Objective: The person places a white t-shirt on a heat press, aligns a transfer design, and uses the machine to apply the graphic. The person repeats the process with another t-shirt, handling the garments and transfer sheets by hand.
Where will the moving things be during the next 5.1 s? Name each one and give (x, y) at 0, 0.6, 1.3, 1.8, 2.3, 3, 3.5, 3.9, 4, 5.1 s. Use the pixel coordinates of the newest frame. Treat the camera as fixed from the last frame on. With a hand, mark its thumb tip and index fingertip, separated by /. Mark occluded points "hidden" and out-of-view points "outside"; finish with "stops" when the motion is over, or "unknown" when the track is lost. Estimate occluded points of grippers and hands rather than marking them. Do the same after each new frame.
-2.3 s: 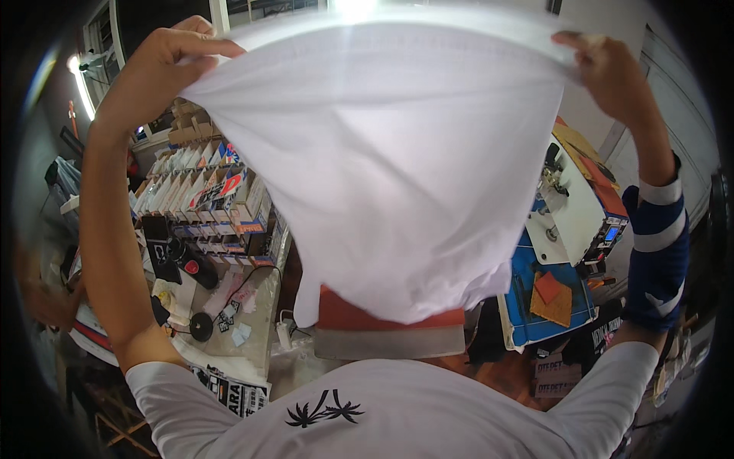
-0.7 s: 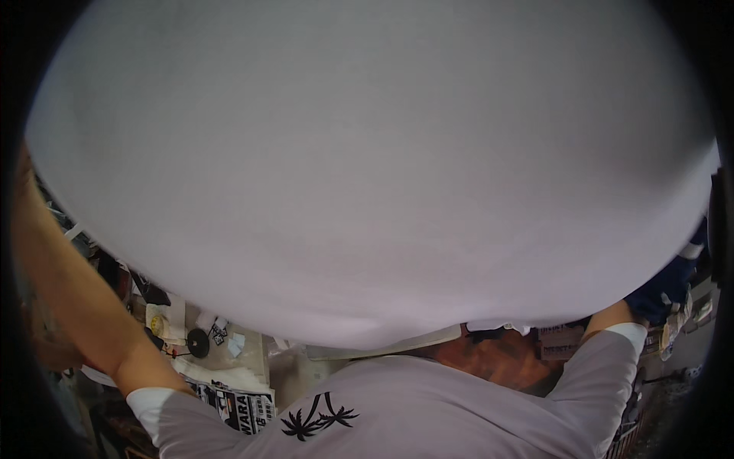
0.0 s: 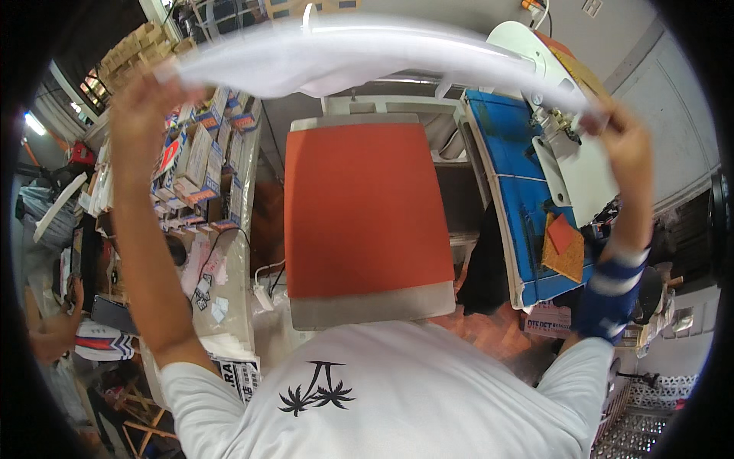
white t-shirt with Initial D logo: (373, 55) (371, 209) (372, 212) (378, 182) (377, 194) (376, 191) (374, 178) stops
left hand: (174, 78)/(179, 66) (298, 270)/(295, 261) (300, 128)/(298, 129) (314, 100)/(310, 101) (327, 118)/(321, 126) (328, 116)/(322, 117) (312, 203)/(325, 185) (326, 242)/(321, 234) (328, 239)/(320, 232) (320, 132)/(319, 116)
right hand: (587, 119)/(584, 109) (470, 271)/(469, 256) (427, 118)/(431, 123) (424, 97)/(430, 99) (393, 109)/(399, 116) (396, 108)/(403, 108) (448, 182)/(453, 178) (464, 222)/(449, 230) (466, 218)/(457, 218) (414, 207)/(430, 183)

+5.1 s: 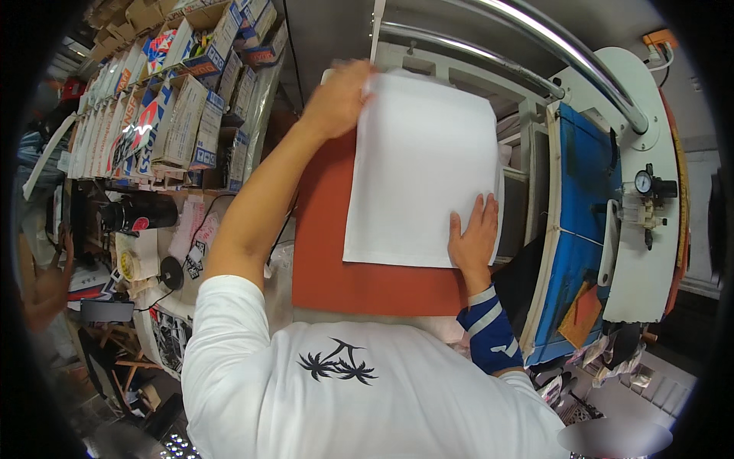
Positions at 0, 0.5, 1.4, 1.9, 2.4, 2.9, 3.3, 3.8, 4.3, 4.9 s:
small black DC logo transfer: hidden hidden hidden hidden hidden hidden (220, 277) (370, 283) (382, 274) (397, 225)
left hand: (365, 93)/(367, 69) (354, 164)/(356, 128) (356, 261)/(356, 244) (214, 274)/(208, 273) (220, 272)/(207, 264) (219, 272)/(210, 265) (234, 274)/(230, 282) (347, 281)/(351, 277) (377, 282)/(375, 282) (352, 242)/(356, 210)
right hand: (455, 217)/(482, 196) (449, 243)/(474, 219) (495, 244)/(502, 236) (421, 285)/(420, 279) (411, 297)/(408, 290) (407, 299)/(405, 294) (398, 302)/(397, 296) (376, 282)/(373, 277) (387, 265)/(385, 260) (394, 218)/(399, 213)

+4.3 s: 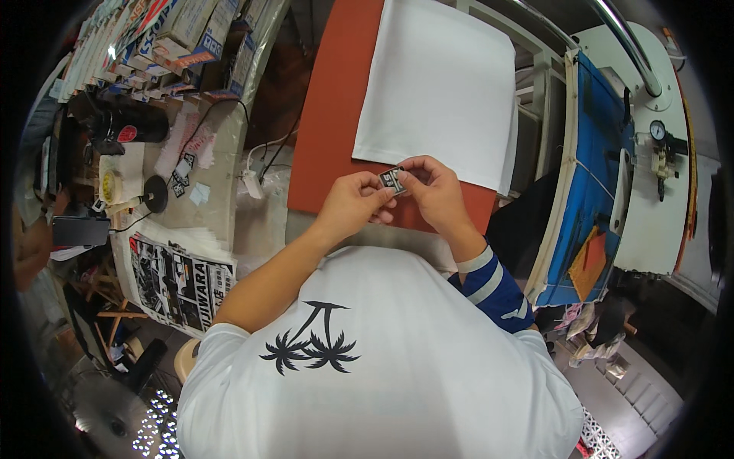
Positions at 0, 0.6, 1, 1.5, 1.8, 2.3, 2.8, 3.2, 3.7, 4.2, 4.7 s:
small black DC logo transfer: (393, 180) (409, 132) (391, 120) stops
left hand: (386, 189)/(384, 190) (360, 147)/(369, 113) (355, 152)/(358, 134) (382, 159)/(374, 156) (366, 154)/(361, 153) (360, 142)/(364, 120) (358, 139)/(366, 115) (366, 135)/(373, 119) (351, 119)/(373, 113) (358, 120)/(380, 117) (346, 113)/(370, 99)
right hand: (400, 170)/(397, 166) (409, 125)/(413, 122) (403, 134)/(404, 123) (402, 144)/(402, 128) (403, 144)/(403, 129) (398, 131)/(399, 123) stops

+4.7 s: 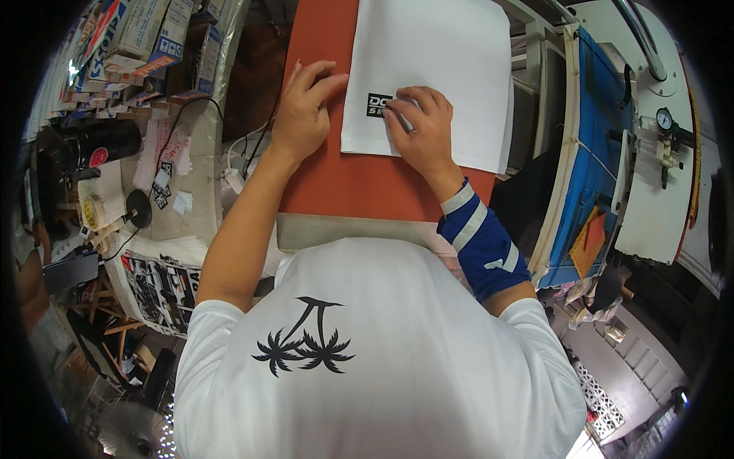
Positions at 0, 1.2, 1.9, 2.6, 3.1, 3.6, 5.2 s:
blue and white sliding heat press head: (619, 155) (619, 155) (611, 158) (540, 184) (462, 169) (436, 122) (436, 122)
black Fujiwara t-shirt: (525, 201) (525, 201) (525, 201) (525, 201) (525, 201) (541, 189) outside
left hand: (327, 101)/(353, 84) (303, 84)/(320, 66) (282, 242)/(284, 237) (286, 241)/(288, 237) (300, 265)/(303, 262) (428, 218)/(429, 218) (535, 449)/(536, 452)
right hand: (389, 114)/(392, 105) (493, 121)/(500, 114) (624, 232)/(615, 233) (521, 240)/(620, 257) (437, 252)/(539, 243) (578, 153)/(584, 149) outside

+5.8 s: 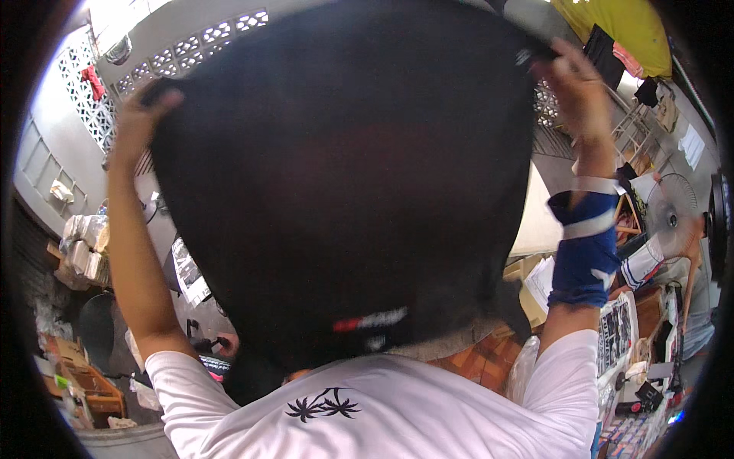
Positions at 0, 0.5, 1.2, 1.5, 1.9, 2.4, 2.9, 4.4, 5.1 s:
black Fujiwara t-shirt: (350, 184) (325, 52) (367, 203) (367, 203) (367, 203) (367, 203) (367, 203) hidden hidden
left hand: (174, 96)/(167, 81) (114, 35)/(120, 16) (312, 285)/(322, 279) (366, 229)/(361, 211) (366, 228)/(351, 212) (448, 341)/(447, 338) (463, 340)/(460, 338) (523, 380)/(521, 380) (544, 373)/(539, 370)
right hand: (550, 61)/(540, 49) outside (447, 328)/(451, 324) (417, 424)/(416, 424) (428, 411)/(427, 410) (606, 450)/(610, 450) outside outside outside

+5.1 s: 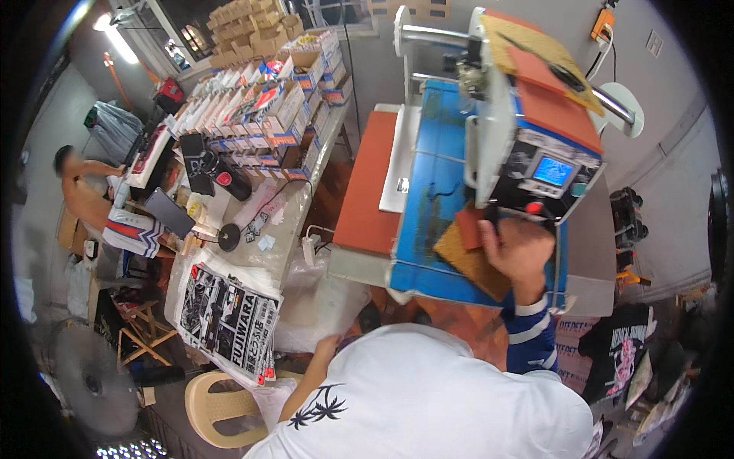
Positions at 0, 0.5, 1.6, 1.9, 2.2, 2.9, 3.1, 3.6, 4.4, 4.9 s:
white t-shirt with Initial D logo: (400, 158) (400, 158) (492, 90) (435, 78) (406, 125) (392, 123) (412, 183) (418, 167) (415, 161) (422, 170)
small black DC logo transfer: (403, 185) (403, 185) (493, 39) hidden (546, 66) hidden hidden hidden hidden hidden
blue and white sliding heat press head: (487, 178) (585, 194) (606, 199) stops
left hand: (341, 336)/(341, 338) (383, 203)/(377, 201) (483, 162)/(480, 136) (260, 59)/(257, 49) (286, 15)/(286, 17) (304, 171)/(310, 173) (336, 241)/(337, 237) (376, 190)/(377, 176) (373, 185)/(373, 174) (355, 112)/(350, 111)
right hand: (485, 220)/(503, 231) (602, 228)/(610, 239) outside unknown

